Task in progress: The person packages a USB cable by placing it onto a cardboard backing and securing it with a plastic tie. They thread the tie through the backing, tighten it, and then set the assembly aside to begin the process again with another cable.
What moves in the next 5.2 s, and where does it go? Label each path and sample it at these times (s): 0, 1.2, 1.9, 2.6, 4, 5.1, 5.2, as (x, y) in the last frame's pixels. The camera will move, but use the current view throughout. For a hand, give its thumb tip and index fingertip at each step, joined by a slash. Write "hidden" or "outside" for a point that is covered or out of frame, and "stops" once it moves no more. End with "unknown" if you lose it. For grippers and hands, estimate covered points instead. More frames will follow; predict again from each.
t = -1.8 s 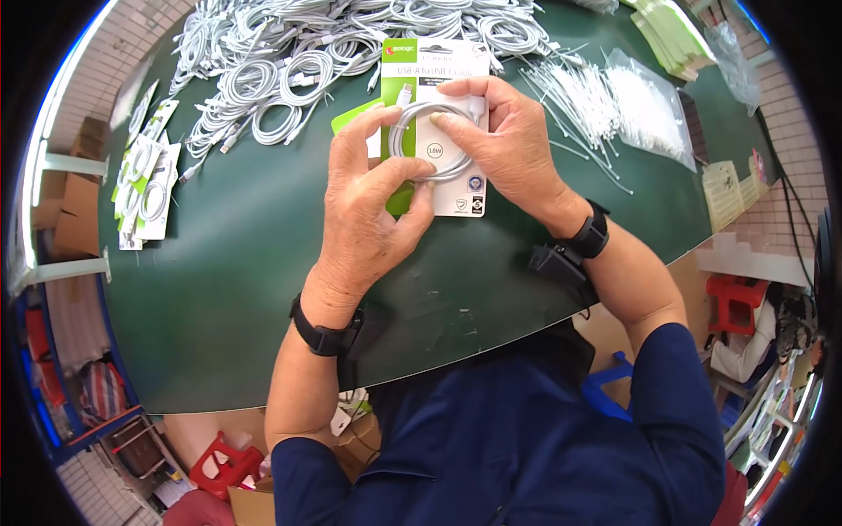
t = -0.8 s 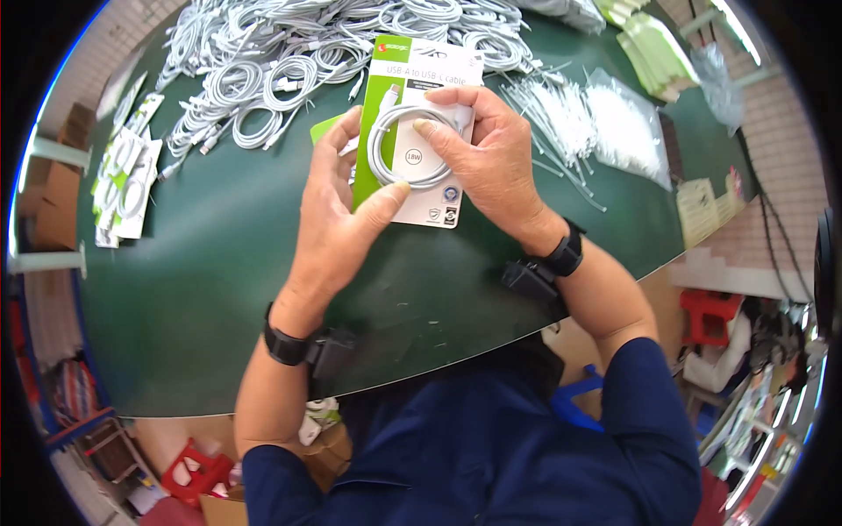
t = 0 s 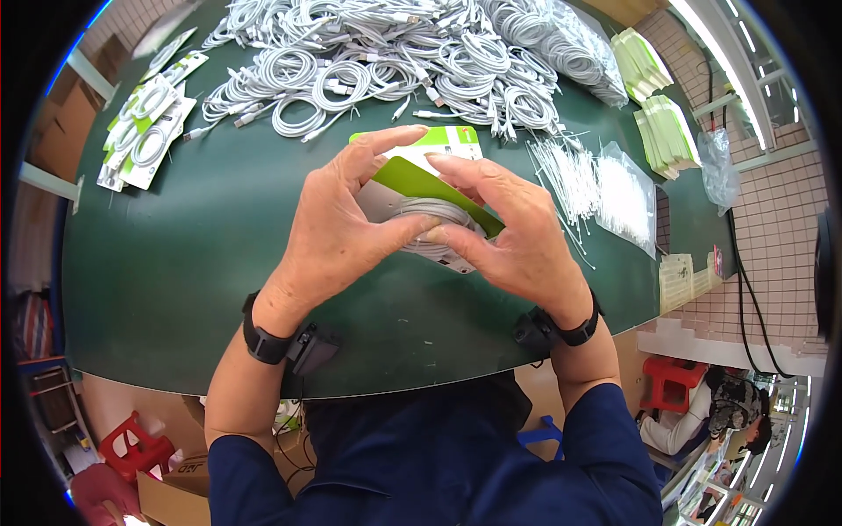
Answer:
green and white backing card: (428, 210) (376, 168) (388, 175) (333, 127) (375, 155) stops
coiled white USB cable: (429, 224) (379, 176) (395, 175) (354, 126) hidden hidden hidden
white zip tie: (552, 220) (552, 220) (519, 226) (482, 145) (484, 167) (472, 198) (465, 193)
left hand: (429, 222)/(416, 129) (368, 162)/(363, 139) (380, 151)/(381, 141) (308, 128)/(321, 110) (390, 187)/(365, 172) (401, 196)/(383, 184) (403, 197)/(386, 183)
right hand: (441, 228)/(436, 155) (525, 182)/(528, 170) (527, 233)/(538, 229) (468, 151)/(451, 138) (478, 179)/(488, 166) (458, 216)/(473, 203) (452, 211)/(464, 202)

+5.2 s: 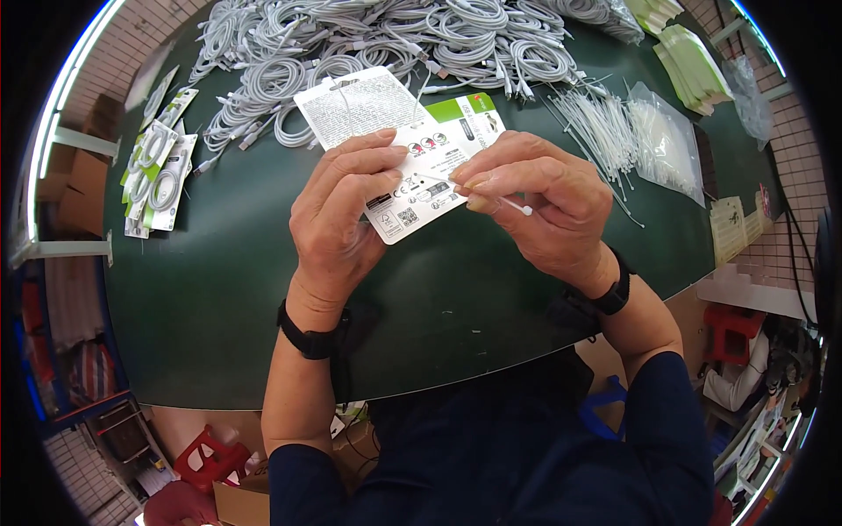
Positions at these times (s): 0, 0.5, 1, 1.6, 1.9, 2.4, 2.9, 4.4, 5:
green and white backing card: (383, 154) (408, 188) (452, 186) (436, 223) (433, 224) (427, 191) (427, 191) hidden (449, 215)
coiled white USB cable: hidden hidden (457, 215) (439, 219) (441, 219) (432, 192) (434, 191) hidden (450, 209)
white zip tie: (467, 187) (482, 207) hidden hidden hidden (439, 199) (453, 225) (461, 156) (452, 176)
left hand: (418, 187)/(393, 179) (442, 230)/(444, 216) (432, 211)/(422, 201) (392, 162)/(404, 153) (410, 171)/(414, 149) (415, 173)/(410, 144) (411, 170)/(407, 139) unknown
right hand: (469, 198)/(477, 187) (488, 216)/(493, 207) (513, 166)/(503, 121) (448, 201)/(434, 201) (449, 194)/(458, 188) (445, 208)/(465, 205) (437, 239)/(469, 225) (464, 161)/(461, 147) (471, 196)/(461, 193)

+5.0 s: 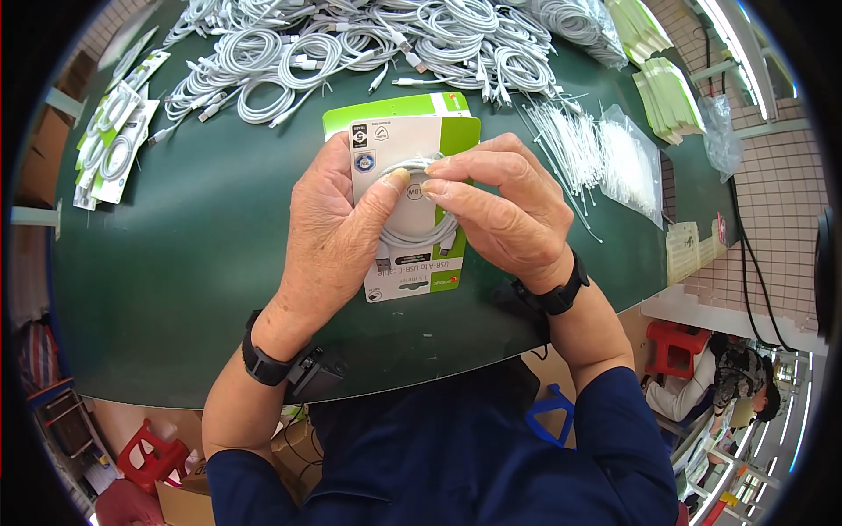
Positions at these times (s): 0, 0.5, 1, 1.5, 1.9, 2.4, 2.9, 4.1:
green and white backing card: (413, 210) (414, 210) (414, 214) (409, 215) (438, 224) (466, 212) (460, 222) (397, 176)
coiled white USB cable: (416, 204) (416, 204) (417, 209) (418, 213) (447, 227) (455, 226) (451, 235) (398, 163)
white zip tie: (425, 168) (425, 169) (425, 178) (424, 185) (445, 208) hidden hidden hidden
left hand: (403, 172)/(401, 138) (404, 174)/(402, 140) (414, 186)/(404, 146) (412, 191)/(403, 146) (434, 209)/(427, 158) (460, 210)/(441, 178) (465, 214)/(450, 177) (382, 158)/(345, 103)
right hand: (439, 193)/(433, 187) (437, 184)/(438, 178) (438, 178)/(436, 167) (453, 169)/(447, 141) (445, 151)/(426, 156) (495, 158)/(473, 146) (465, 147)/(474, 156) (411, 164)/(410, 145)

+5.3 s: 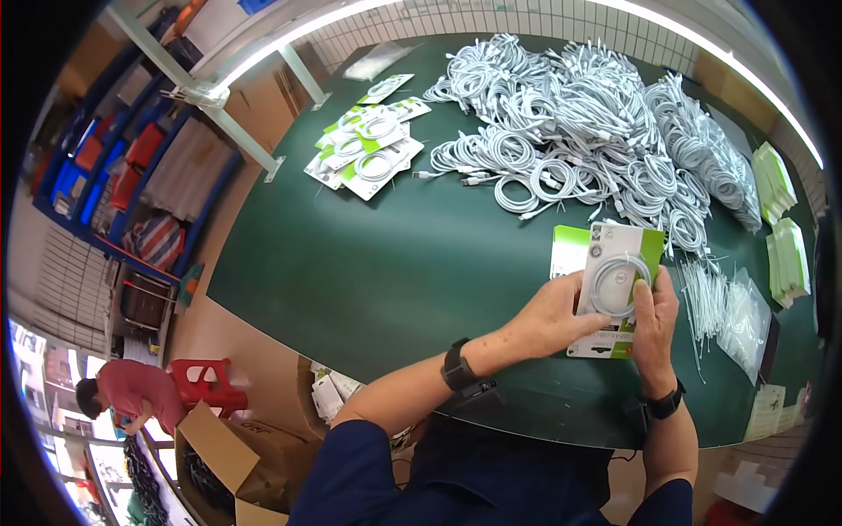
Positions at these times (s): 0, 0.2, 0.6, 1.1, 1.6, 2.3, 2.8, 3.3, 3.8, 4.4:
green and white backing card: (618, 291) (575, 271) (382, 143) stops
coiled white USB cable: (620, 285) (576, 263) (380, 144) stops
coiled white USB cable: (551, 179) (551, 179) (551, 179) (552, 176) (573, 163) (629, 267) (655, 245) (600, 280) (586, 310) (573, 315)
left hand: (605, 321)/(608, 287) (568, 295)/(569, 268) (402, 172)/(399, 170) (545, 206)/(551, 182) (557, 188)/(558, 164) (595, 297)/(612, 293) (588, 256)/(591, 229) (558, 237)/(581, 236) (570, 300)/(573, 271) (562, 305)/(562, 301)
right hand: (641, 280)/(631, 265) (637, 276)/(626, 257) (610, 276)/(600, 265) (598, 284)/(591, 282) (597, 286)/(589, 284) (645, 256)/(617, 265) (665, 252)/(647, 249) (615, 271)/(589, 266) (600, 289)/(577, 307) (579, 321)/(577, 345)

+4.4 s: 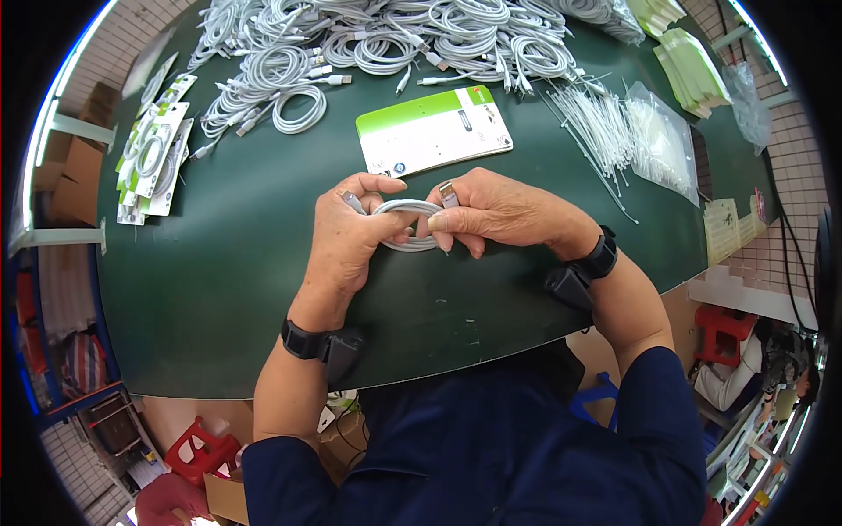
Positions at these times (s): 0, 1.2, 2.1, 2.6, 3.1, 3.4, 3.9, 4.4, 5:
coiled white USB cable: (408, 225) (472, 128) (460, 127) (486, 158) (491, 151) (481, 123) (481, 142) (478, 183) (455, 169)
left hand: (405, 206)/(405, 200) (485, 197)/(468, 112) (438, 173)/(452, 159) (425, 196)/(454, 186) (422, 191)/(447, 179) (410, 174)/(430, 156) (422, 196)/(440, 184) (421, 227)/(444, 221) (434, 210)/(440, 178)
right hand: (430, 220)/(447, 245) (475, 116)/(450, 135) (465, 144)/(440, 99) (441, 190)/(415, 138) (448, 191)/(434, 132) (457, 170)/(474, 141) (466, 181)/(475, 146) (461, 214)/(450, 174) (470, 199)/(457, 171)

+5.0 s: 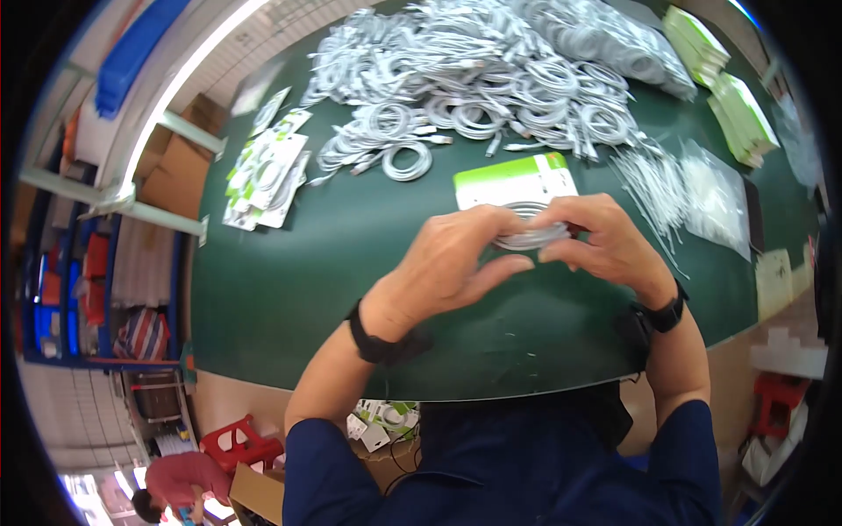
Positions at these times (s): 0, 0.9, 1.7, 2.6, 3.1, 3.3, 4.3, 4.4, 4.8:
coiled white USB cable: (529, 226) (536, 210) (580, 158) (582, 159) (604, 149) (604, 154) (526, 214) (522, 227) (519, 232)
green and white backing card: (516, 188) (516, 188) (523, 192) (521, 196) (517, 161) (515, 181) (504, 273) (506, 275) (509, 252)
left hand: (515, 259)/(521, 233) (527, 240)/(544, 228) (506, 225)/(500, 167) (503, 227)/(503, 178) (475, 170)/(478, 160) (474, 194)/(474, 186) (513, 285)/(524, 277) (501, 275)/(524, 273) (502, 263)/(516, 244)
right hand: (543, 253)/(534, 229) (555, 246)/(558, 224) (586, 187)/(592, 173) (590, 184)/(595, 170) (614, 171)/(619, 159) (613, 177)/(618, 163) (538, 242)/(545, 226) (534, 260)/(541, 244) (542, 265)/(545, 248)

